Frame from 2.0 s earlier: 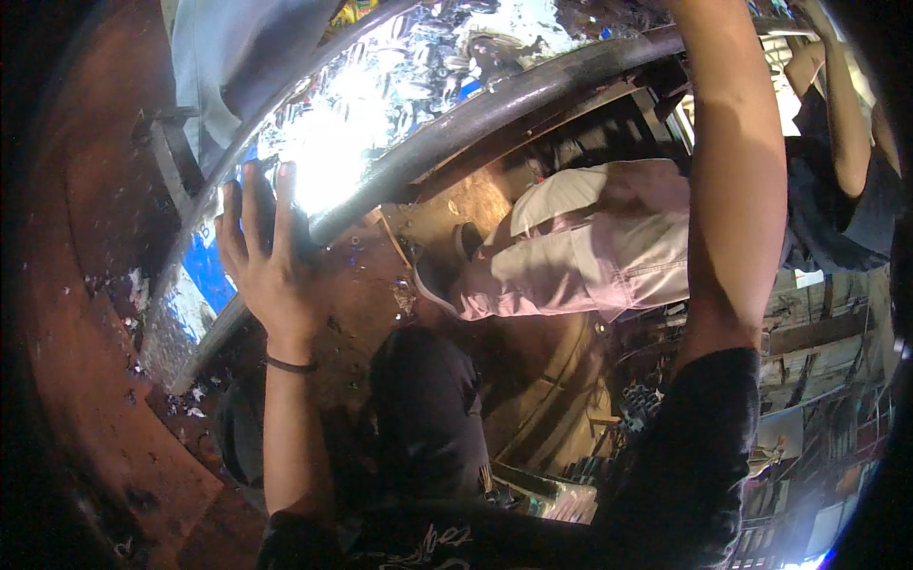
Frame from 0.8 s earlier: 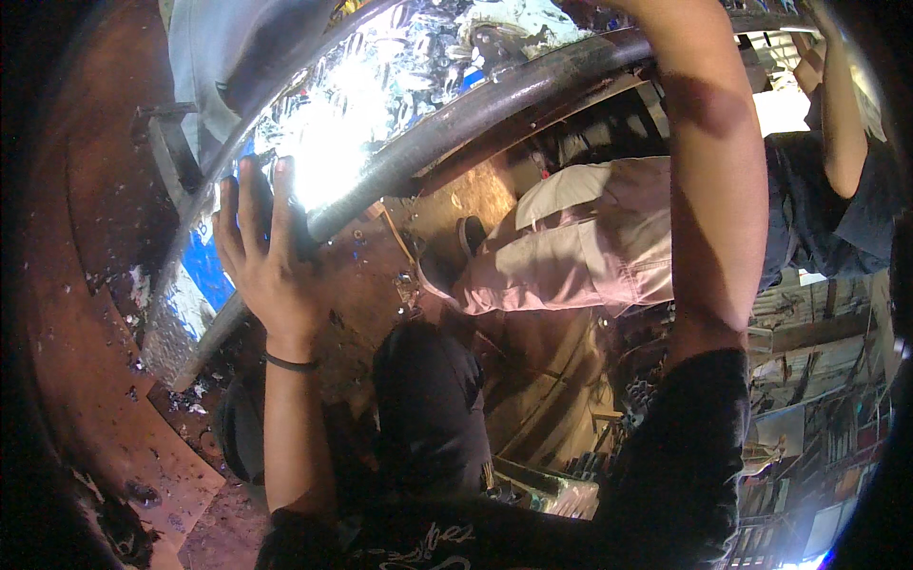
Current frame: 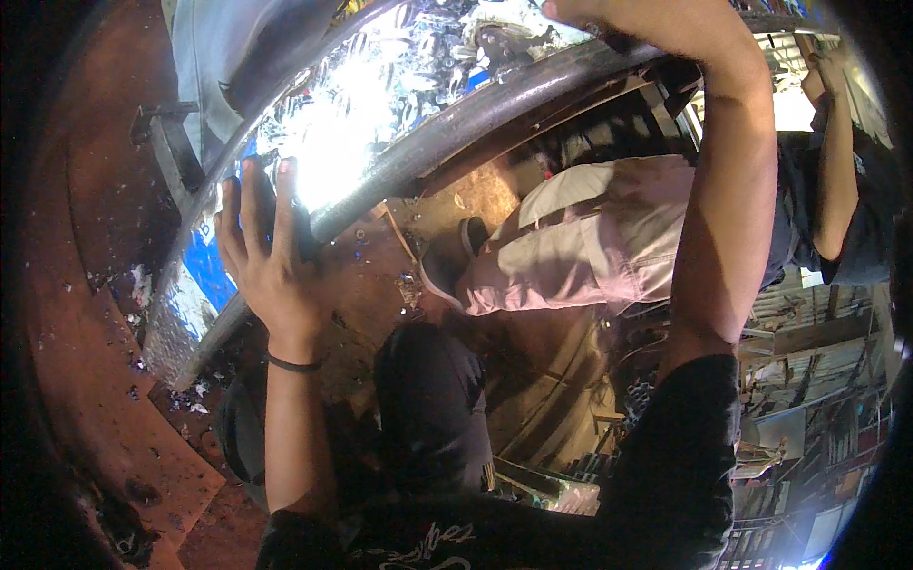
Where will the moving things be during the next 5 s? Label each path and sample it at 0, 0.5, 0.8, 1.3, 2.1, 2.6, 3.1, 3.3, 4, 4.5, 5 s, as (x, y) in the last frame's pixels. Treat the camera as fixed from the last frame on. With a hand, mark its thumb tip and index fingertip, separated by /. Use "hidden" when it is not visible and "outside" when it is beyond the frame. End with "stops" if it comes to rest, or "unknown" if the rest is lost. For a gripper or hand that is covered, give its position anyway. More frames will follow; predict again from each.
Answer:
small dark scraper: hidden hidden hidden hidden hidden (531, 48) (532, 56) (533, 60) (519, 67) (510, 73) (516, 59)
left hand: (284, 239)/(286, 161) (281, 242)/(280, 163) (295, 238)/(285, 162) (319, 232)/(284, 165) (295, 237)/(284, 163) (292, 239)/(285, 157) (296, 230)/(292, 154) (286, 238)/(284, 156) (283, 223)/(283, 162) stops
right hand: (561, 0)/outside (488, 2)/outside (510, 15)/(506, 19) (483, 13)/outside (500, 100)/(470, 49) (496, 75)/(499, 53) (509, 44)/(507, 51) (508, 39)/(466, 36) (479, 51)/(450, 26) (520, 68)/(477, 49) (519, 70)/(460, 53)

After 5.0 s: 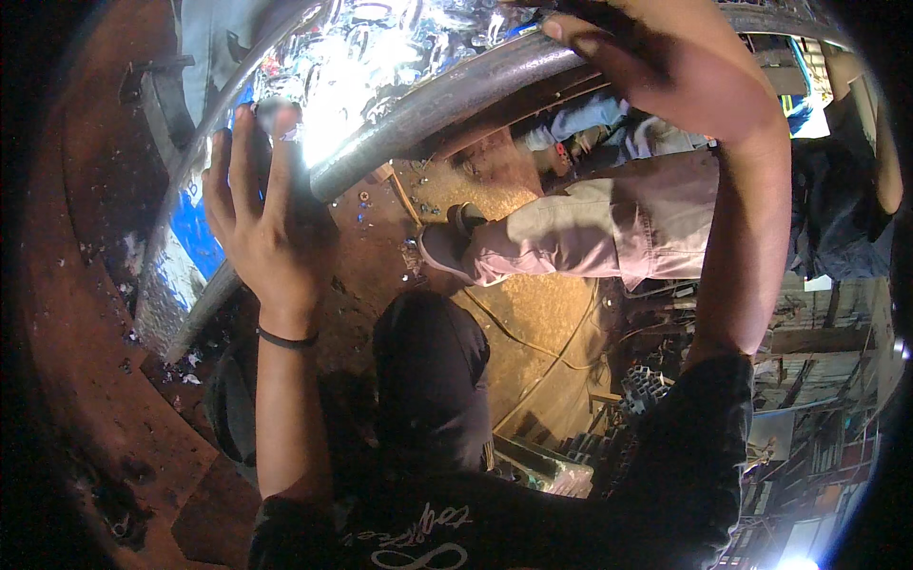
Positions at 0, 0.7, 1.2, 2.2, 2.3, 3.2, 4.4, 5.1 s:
small dark scraper: (571, 9) (615, 15) hidden hidden (687, 16) hidden hidden hidden
left hand: (280, 178)/(294, 109) (278, 185)/(285, 112) (280, 180)/(286, 113) (277, 184)/(287, 116) (271, 188)/(281, 119) (270, 185)/(288, 115) (274, 188)/(288, 112) outside
right hand: (571, 21)/outside (565, 37)/(567, 38) outside (686, 30)/outside (687, 14)/outside outside (655, 52)/(660, 22) (515, 42)/(560, 14)

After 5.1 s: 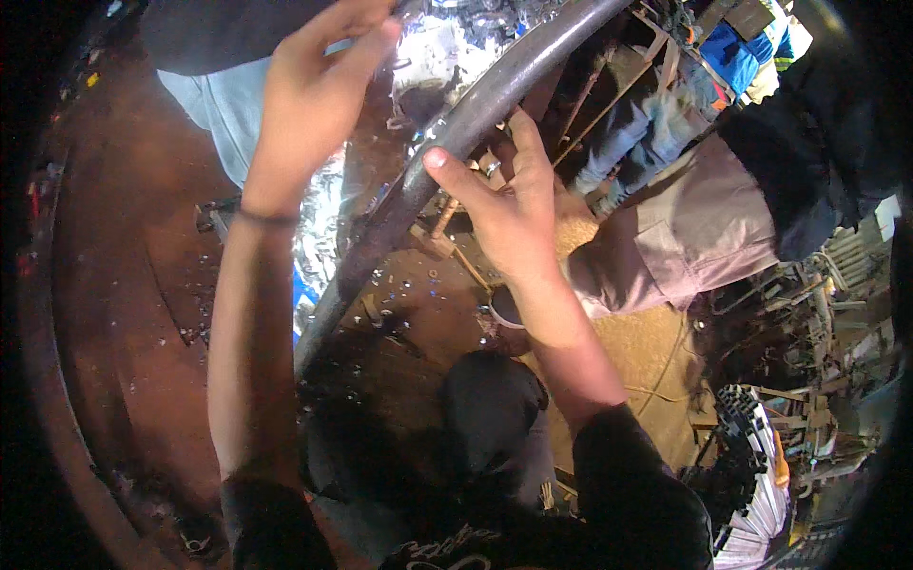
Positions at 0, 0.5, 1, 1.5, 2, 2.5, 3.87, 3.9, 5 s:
left hand: (389, 26)/(391, 8) (408, 21)/(417, 32) (389, 35)/(402, 7) (419, 23)/(428, 14) (395, 16)/(403, 4) (408, 16)/(425, 5) (392, 9)/outside (393, 9)/outside (415, 35)/(422, 18)
right hand: (426, 160)/(480, 99) (430, 248)/(459, 213) (404, 286)/(417, 262) (361, 270)/(363, 223) (345, 265)/(350, 224) stops

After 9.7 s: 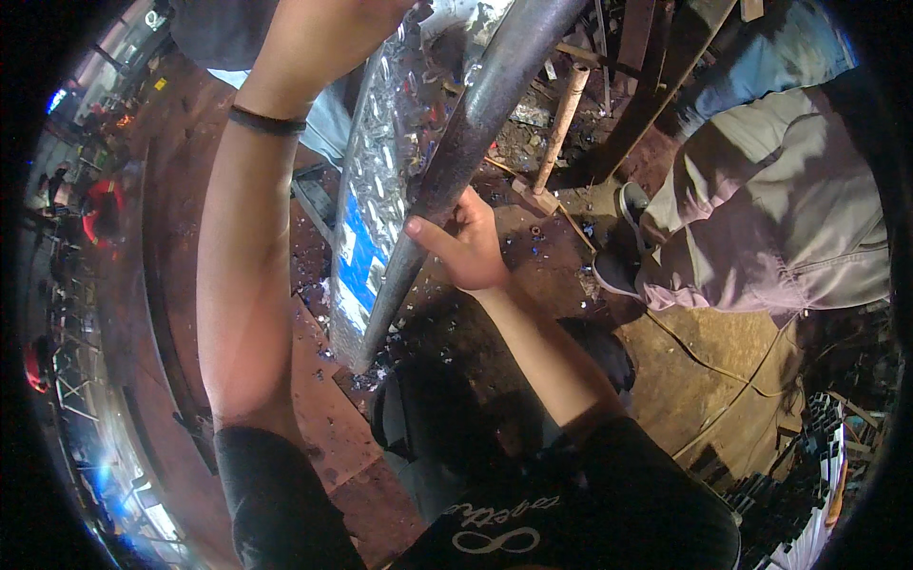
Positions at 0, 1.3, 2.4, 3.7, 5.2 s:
left hand: outside outside outside outside (408, 7)/outside

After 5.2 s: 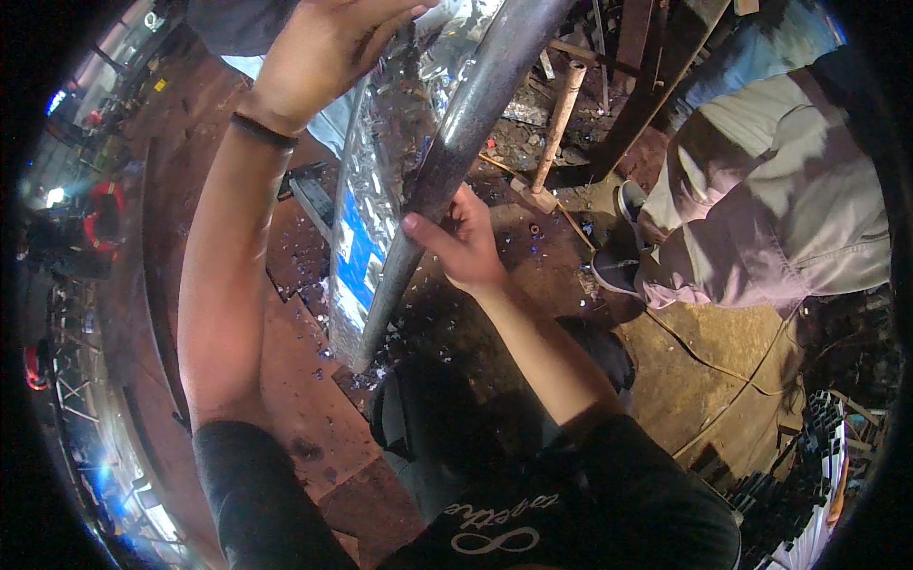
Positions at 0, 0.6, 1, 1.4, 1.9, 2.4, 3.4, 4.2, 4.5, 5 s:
small dark scraper: hidden (418, 6) (416, 7) outside outside outside (495, 23) (478, 63) (485, 53) (446, 71)
left hand: (406, 6)/outside (417, 7)/outside outside outside outside outside (510, 35)/(489, 7) (482, 63)/(483, 67) (523, 25)/(481, 32) (473, 35)/(457, 42)
right hand: (404, 224)/(409, 181) (407, 221)/(413, 189) (407, 224)/(409, 185) (407, 224)/(408, 187) (405, 221)/(410, 189) (404, 225)/(410, 188) outside outside outside outside

